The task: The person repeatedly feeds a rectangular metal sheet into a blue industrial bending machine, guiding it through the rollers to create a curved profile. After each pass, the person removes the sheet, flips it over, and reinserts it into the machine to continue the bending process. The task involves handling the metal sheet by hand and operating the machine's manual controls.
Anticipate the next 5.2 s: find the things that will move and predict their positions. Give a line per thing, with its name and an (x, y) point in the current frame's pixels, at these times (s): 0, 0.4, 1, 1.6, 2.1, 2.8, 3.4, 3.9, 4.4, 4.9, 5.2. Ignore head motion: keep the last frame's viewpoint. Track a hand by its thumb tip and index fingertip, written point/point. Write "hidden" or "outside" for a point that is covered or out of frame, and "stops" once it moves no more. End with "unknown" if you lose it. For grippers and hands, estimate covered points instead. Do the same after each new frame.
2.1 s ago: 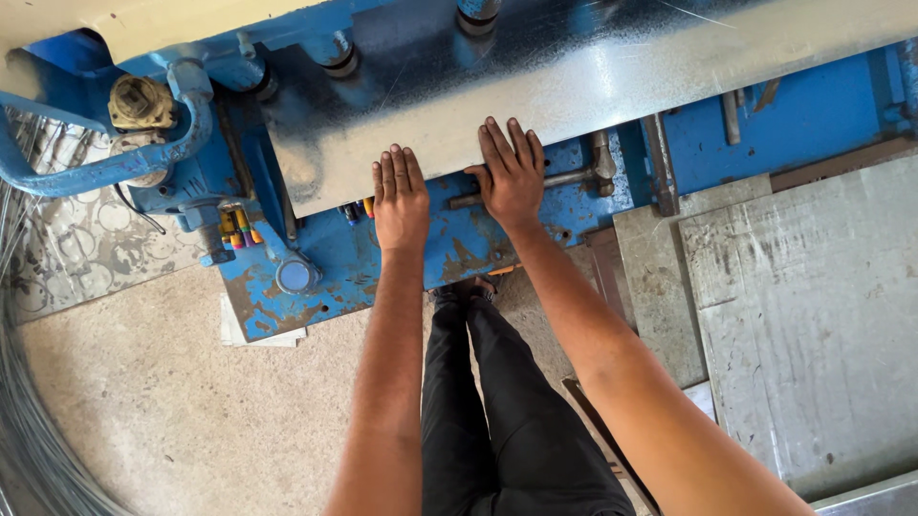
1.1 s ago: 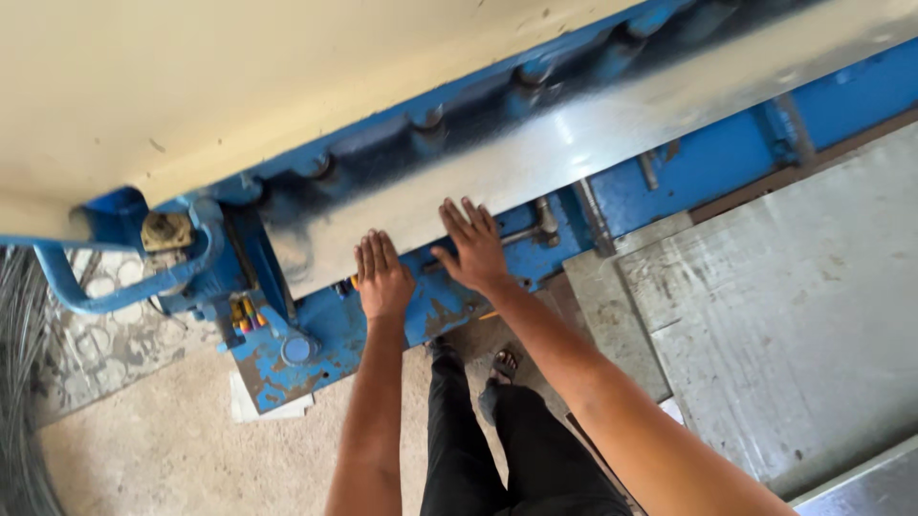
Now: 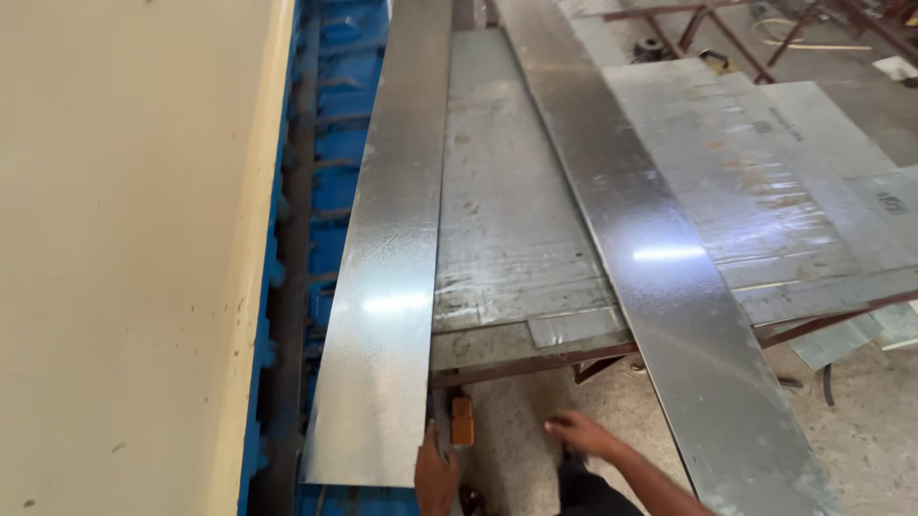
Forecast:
long galvanized metal sheet: (399, 229) outside outside outside hidden hidden hidden hidden hidden hidden hidden
long galvanized metal sheet: (638, 215) (638, 215) (626, 216) (619, 227) (631, 226) (595, 261) (498, 265) (616, 247) (561, 223) (533, 251) (518, 261)
left hand: (448, 446)/(426, 416) (497, 405)/(484, 411) (601, 458)/(585, 453) (600, 473)/(589, 476) (634, 511)/(608, 495) (552, 477)/(534, 472) (464, 491)/(466, 493) (510, 498)/(509, 495) (528, 511)/(519, 496) outside/(522, 515) (540, 502)/(520, 499)
right hand: (543, 418)/(545, 412) (666, 389)/(641, 383) (683, 460)/(711, 446) (715, 492)/(738, 495) (710, 490)/(751, 500) (628, 495)/(652, 493) (579, 481)/(603, 479) (651, 504)/(666, 504) (615, 478)/(630, 473) (577, 452)/(588, 458) (559, 449)/(567, 452)

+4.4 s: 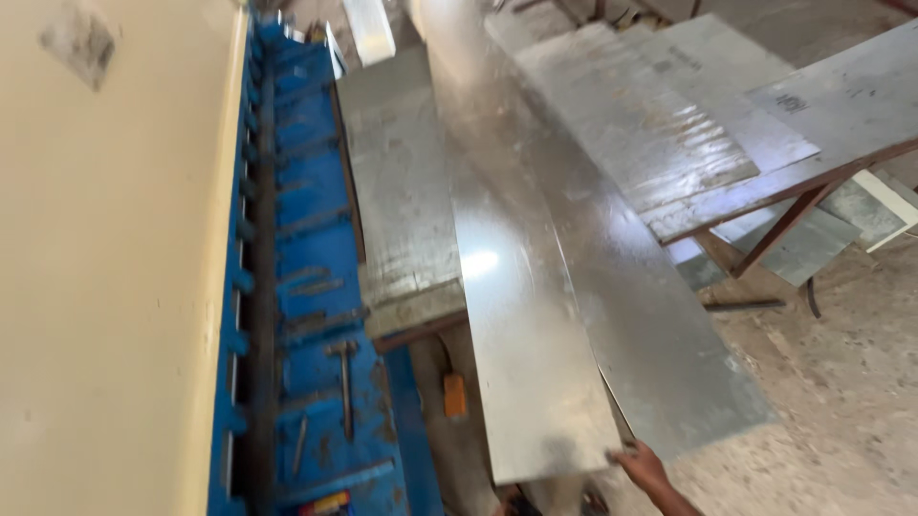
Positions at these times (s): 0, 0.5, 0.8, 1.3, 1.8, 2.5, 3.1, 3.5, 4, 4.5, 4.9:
long galvanized metal sheet: (499, 222) (482, 253) (471, 266) (433, 269) (382, 267) (312, 323) (318, 342) (295, 316) (288, 346) (243, 399) (250, 415)
left hand: (522, 491)/(516, 479) (532, 508)/(520, 497) (533, 481)/(520, 483) (495, 449)/(505, 455) (405, 466)/(400, 470) (297, 494)/(274, 494) (353, 468)/(333, 458) (344, 462)/(324, 454) (332, 467)/(324, 461) (294, 512)/(280, 505) outside/(269, 509)
right hand: (600, 445)/(623, 439) (560, 428)/(578, 432) (543, 428)/(558, 431) (534, 449)/(552, 458) (451, 455)/(460, 466) (380, 444)/(393, 450) (378, 401)/(393, 400) (360, 402)/(370, 400) (363, 410)/(361, 424) (352, 442)/(348, 441) (305, 441)/(284, 436)

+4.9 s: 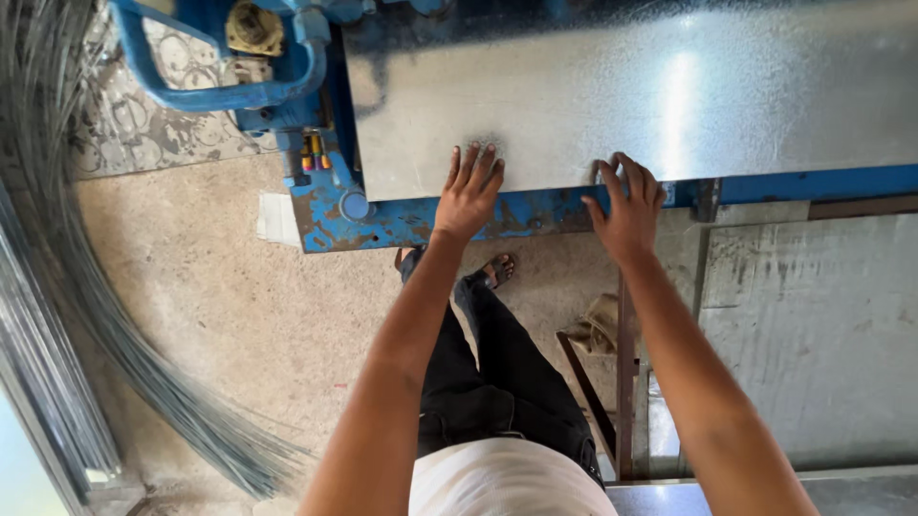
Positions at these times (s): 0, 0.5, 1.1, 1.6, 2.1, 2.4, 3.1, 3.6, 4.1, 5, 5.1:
long galvanized metal sheet: (645, 97) (607, 63) (584, 70) (593, 71) (605, 80) (608, 67) (591, 52) (603, 39) (603, 32) (591, 42) (586, 42)
left hand: (484, 178)/(494, 161) (491, 132)/(501, 111) (486, 113)/(497, 97) (492, 132)/(507, 111) (494, 172)/(503, 155) (492, 162)/(502, 139) (499, 124)/(504, 101) (502, 125)/(508, 104) (473, 136)/(480, 108) (440, 141)/(445, 122) (448, 144)/(453, 125)
right hand: (583, 195)/(597, 165) (611, 127)/(609, 109) (607, 109)/(606, 78) (604, 120)/(622, 84) (592, 162)/(618, 117) (583, 156)/(619, 99) (594, 117)/(632, 58) (611, 104)/(639, 53) (608, 108)/(617, 59) (591, 96)/(583, 71) (599, 101)/(591, 75)

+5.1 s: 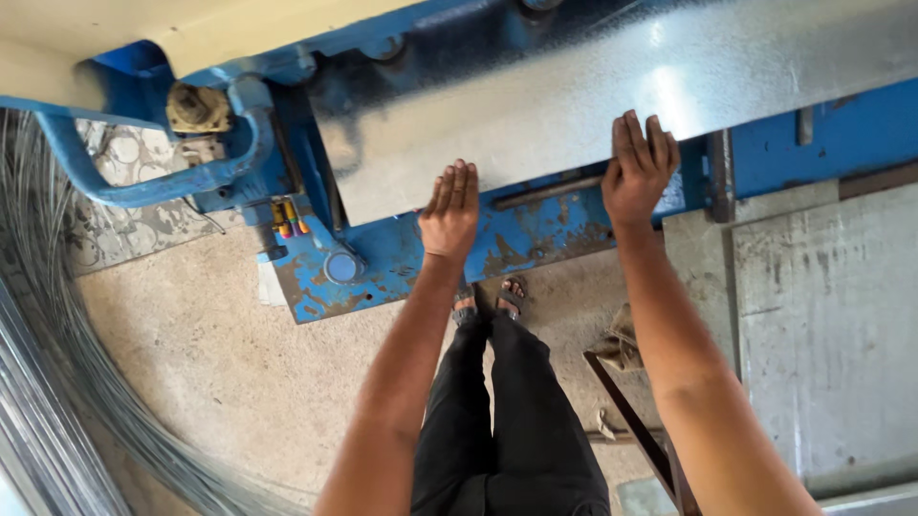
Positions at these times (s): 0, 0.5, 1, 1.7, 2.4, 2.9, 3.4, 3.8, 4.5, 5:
long galvanized metal sheet: (617, 86) (590, 106) (608, 109) (648, 89) (659, 104) (693, 93) (661, 89) (647, 97) (645, 94) (639, 91)
left hand: (464, 184)/(470, 165) (466, 185)/(473, 165) (465, 192)/(472, 173) (460, 206)/(469, 170) (479, 229)/(476, 192) (507, 199)/(509, 173) (504, 187)/(509, 162) (504, 189)/(508, 160) (495, 182)/(501, 152) (493, 178)/(501, 149)
right hand: (627, 148)/(620, 121) (632, 157)/(622, 127) (634, 166)/(623, 133) (631, 162)/(614, 124) (607, 186)/(608, 136) (668, 174)/(656, 133) (648, 171)/(659, 130) (680, 159)/(703, 122) (687, 143)/(719, 103) (685, 143)/(721, 101)

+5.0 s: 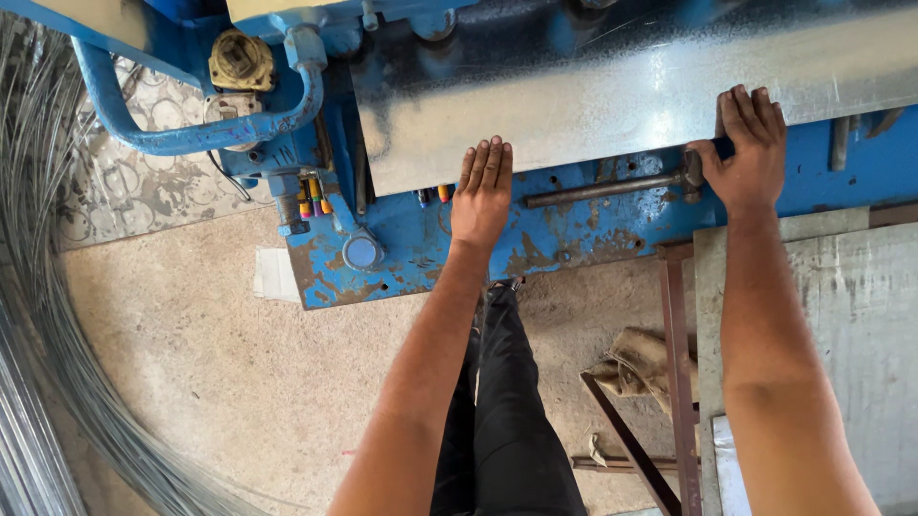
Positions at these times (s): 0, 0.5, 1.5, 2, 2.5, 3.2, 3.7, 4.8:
long galvanized metal sheet: (643, 89) (641, 92) (623, 89) (626, 85) (655, 80) (720, 90) (742, 129) (852, 79)
left hand: (495, 174)/(503, 145) (494, 172)/(504, 144) (489, 169)/(497, 142) (487, 171)/(497, 143) (487, 167)/(493, 138) (491, 196)/(498, 161) (526, 228)/(532, 196) (538, 192)/(542, 166)
right hand: (687, 142)/(723, 101) (685, 145)/(721, 105) (682, 142)/(717, 104) (686, 142)/(717, 107) (597, 158)/(612, 141) (566, 176)/(592, 146) (592, 206)/(605, 180) (616, 197)/(651, 169)

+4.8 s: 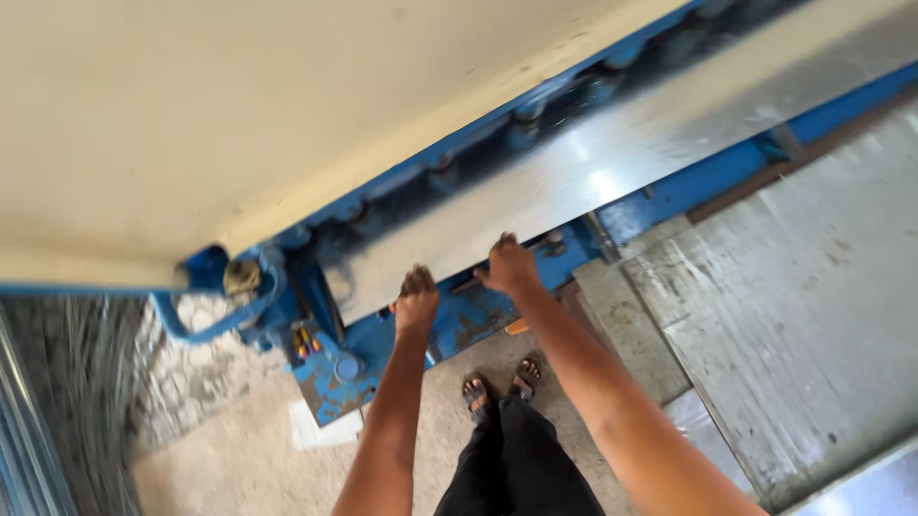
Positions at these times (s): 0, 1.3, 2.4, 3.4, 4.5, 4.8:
long galvanized metal sheet: (595, 158) (736, 440) hidden hidden hidden hidden
left hand: (424, 286)/(420, 267) (643, 431)/(636, 411) outside outside outside outside
right hand: (478, 275)/(498, 247) outside outside outside outside outside

